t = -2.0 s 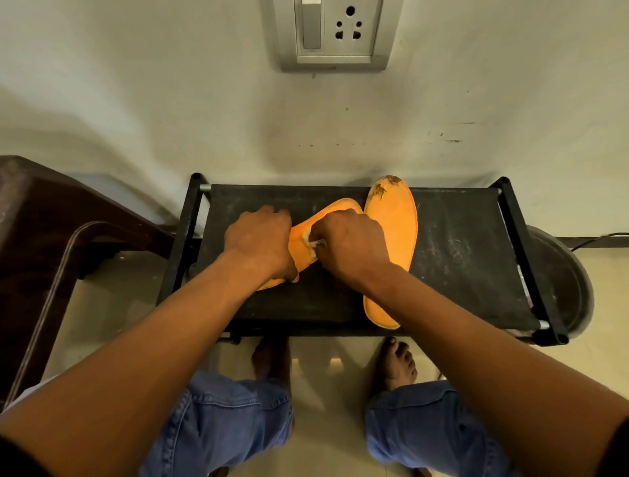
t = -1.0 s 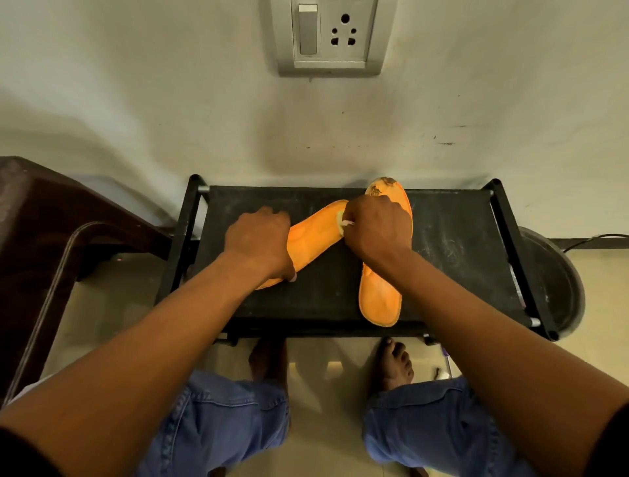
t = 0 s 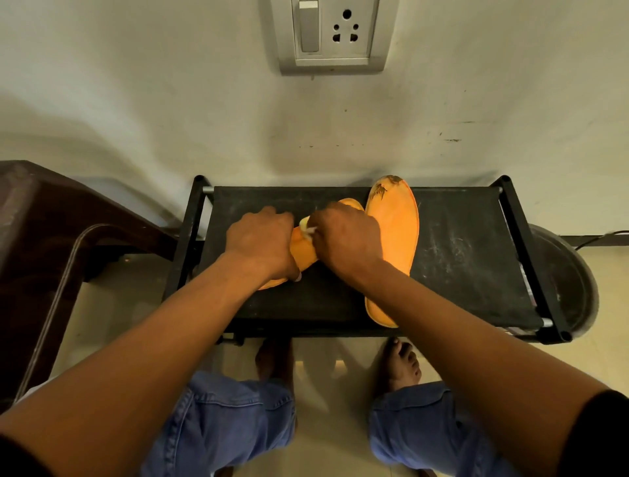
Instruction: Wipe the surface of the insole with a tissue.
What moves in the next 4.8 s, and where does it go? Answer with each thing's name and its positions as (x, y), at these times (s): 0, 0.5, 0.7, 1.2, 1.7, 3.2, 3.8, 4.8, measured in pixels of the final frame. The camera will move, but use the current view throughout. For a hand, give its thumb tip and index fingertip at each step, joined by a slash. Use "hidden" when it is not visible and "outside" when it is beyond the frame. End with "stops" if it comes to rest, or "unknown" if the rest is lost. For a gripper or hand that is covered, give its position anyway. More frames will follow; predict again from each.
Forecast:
orange insole with dark underside: (302, 247) (297, 248) (291, 251) (285, 239) (294, 238) (287, 239) (292, 253) (312, 241)
crumpled white tissue: (307, 227) (297, 243) (308, 224) (266, 266) (244, 270) (274, 262) (313, 228) (348, 208)
left hand: (303, 283)/(290, 234) (301, 282)/(289, 233) (260, 260)/(253, 229) (237, 261)/(232, 246) (235, 257)/(233, 248) (231, 262)/(231, 251) (287, 243)/(280, 213) (316, 275)/(298, 224)
right hand: (317, 228)/(314, 225) (293, 236)/(294, 234) (316, 220)/(311, 215) (270, 259)/(261, 249) (249, 268)/(247, 263) (277, 258)/(275, 246) (322, 224)/(317, 215) (361, 205)/(356, 194)

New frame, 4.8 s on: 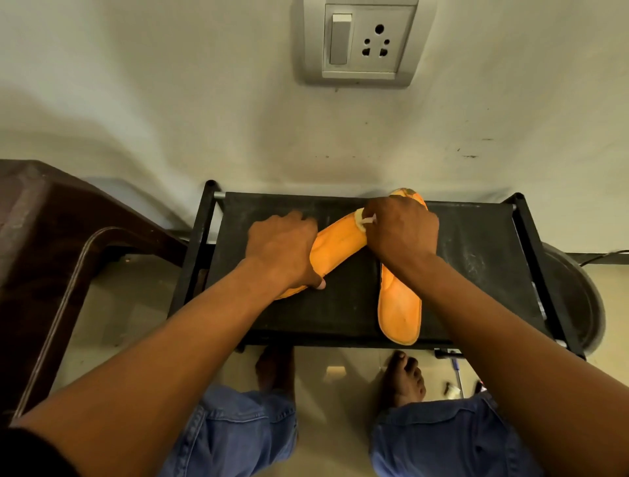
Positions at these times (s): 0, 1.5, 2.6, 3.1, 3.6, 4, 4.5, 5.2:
orange insole with dark underside: (324, 252) (319, 242) (320, 260) (313, 264) (313, 266) (314, 267) (315, 266) (320, 261)
crumpled white tissue: (362, 219) (345, 211) (336, 237) (320, 254) (320, 252) (320, 256) (322, 251) (353, 234)
left hand: (328, 287)/(311, 234) (339, 262)/(307, 232) (324, 291)/(310, 240) stops
right hand: (375, 217)/(370, 206) (351, 209)/(352, 197) (340, 235)/(339, 227) (321, 251)/(324, 243) (314, 253)/(320, 237) (313, 257)/(322, 244) (324, 244)/(329, 243) (351, 229)/(361, 224)

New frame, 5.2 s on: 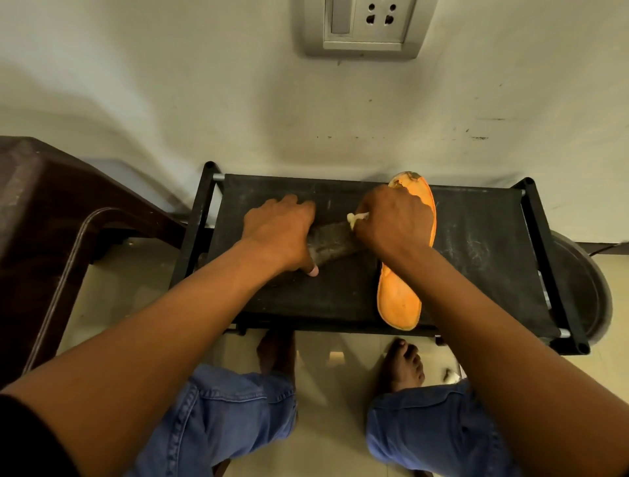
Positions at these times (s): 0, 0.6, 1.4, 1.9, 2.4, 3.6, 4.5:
orange insole with dark underside: (320, 245) (320, 245) (320, 245) (325, 243) (325, 242) (320, 244) (302, 254)
crumpled white tissue: (355, 218) (359, 217) (364, 220) (373, 223) (358, 236) (340, 234) (304, 241)
left hand: (319, 277)/(309, 224) (319, 277)/(309, 224) (320, 277)/(309, 225) (321, 278)/(310, 226) (322, 277)/(311, 226) (315, 282)/(308, 226) (294, 285)/(288, 229)
right hand: (353, 213)/(363, 208) (362, 211)/(367, 205) (370, 213)/(371, 206) (376, 216)/(381, 209) (358, 228)/(366, 222) (342, 230)/(346, 224) (304, 237)/(306, 231)

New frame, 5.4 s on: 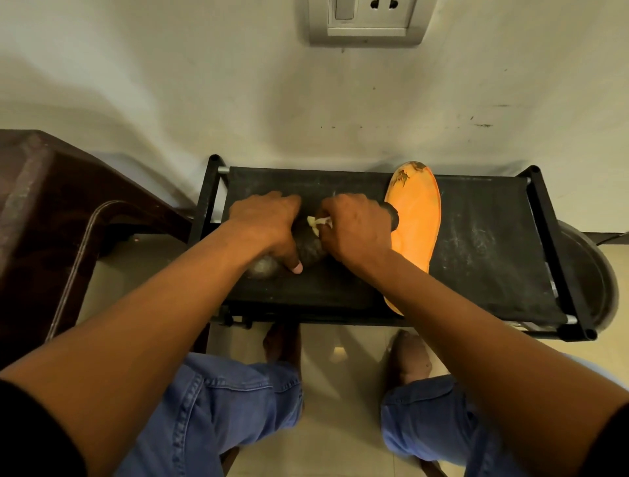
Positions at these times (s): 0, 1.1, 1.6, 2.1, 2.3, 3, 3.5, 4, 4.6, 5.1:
orange insole with dark underside: (313, 242) (312, 243) (315, 240) (319, 238) (320, 238) (323, 235) (312, 240) (315, 239) (307, 242) (284, 253)
crumpled white tissue: (316, 223) (322, 238) (330, 234) (341, 231) (362, 219) (378, 208) (313, 220) (317, 215) (308, 218) (284, 239)
left hand: (301, 274)/(293, 219) (301, 275)/(297, 219) (302, 274)/(297, 220) (303, 275)/(297, 220) (302, 275)/(295, 222) (302, 276)/(296, 219) (304, 274)/(300, 218) (303, 275)/(298, 216) (263, 290)/(263, 235) (263, 283)/(264, 237)
right hand: (318, 220)/(321, 211) (320, 238)/(326, 223) (329, 235)/(337, 217) (341, 226)/(348, 215) (365, 214)/(372, 206) (383, 206)/(389, 199) (316, 218)/(317, 211) (320, 215)/(324, 206) (309, 216)/(312, 208) (289, 236)/(289, 232)

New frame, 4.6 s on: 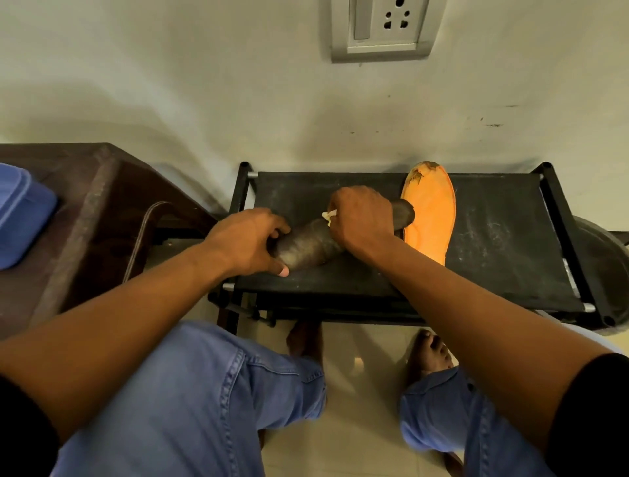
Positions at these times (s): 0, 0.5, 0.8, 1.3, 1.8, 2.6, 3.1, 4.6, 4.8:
orange insole with dark underside: (329, 237) (308, 247) (353, 224) (360, 221) (355, 221) (328, 241) (365, 220) (354, 225) (345, 225)
crumpled white tissue: (329, 216) (308, 235) (293, 255) (301, 255) (302, 257) (328, 225) (306, 239) (290, 247) (279, 259)
left hand: (290, 279)/(289, 231) (289, 274)/(290, 234) (290, 274)/(290, 237) (290, 273)/(291, 234) (289, 273)/(290, 234) (290, 273)/(290, 235) (291, 273)/(291, 235) (284, 240)/(272, 230) (277, 236)/(272, 233)
right hand: (331, 214)/(333, 207) (312, 232)/(312, 228) (293, 252)/(293, 247) (303, 252)/(298, 244) (306, 255)/(304, 247) (330, 229)/(332, 218) (309, 239)/(310, 232) (290, 245)/(286, 239) (284, 253)/(278, 248)

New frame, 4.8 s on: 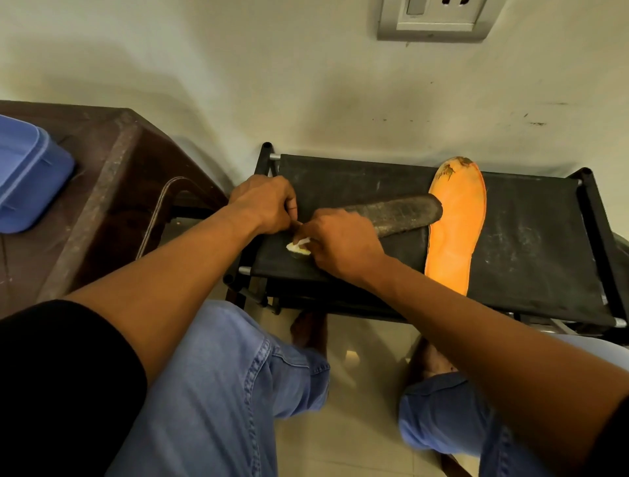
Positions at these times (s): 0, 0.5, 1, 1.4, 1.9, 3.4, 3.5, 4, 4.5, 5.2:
orange insole with dark underside: (368, 216) (387, 214) (364, 219) (337, 232) (348, 226) (363, 226) (364, 225) stops
crumpled white tissue: (298, 247) (314, 232) (296, 245) (332, 209) (350, 209) (400, 207) (399, 207) (403, 208) (398, 213) (411, 196)
left hand: (296, 223)/(291, 219) (303, 228)/(292, 222) (298, 261)/(277, 234) (292, 258)/(273, 222) (294, 258)/(276, 224) (345, 262)/(329, 213) (345, 262)/(329, 214) (344, 262)/(330, 214) (353, 256)/(341, 208) (351, 256)/(340, 208)
right hand: (303, 241)/(297, 236) (314, 227)/(309, 221) (298, 245)/(294, 236) (339, 207)/(337, 205) (351, 214)/(354, 201) (403, 207)/(407, 200) (403, 205)/(407, 198) (407, 207)/(412, 200) (399, 212)/(403, 204) (417, 194)/(420, 194)

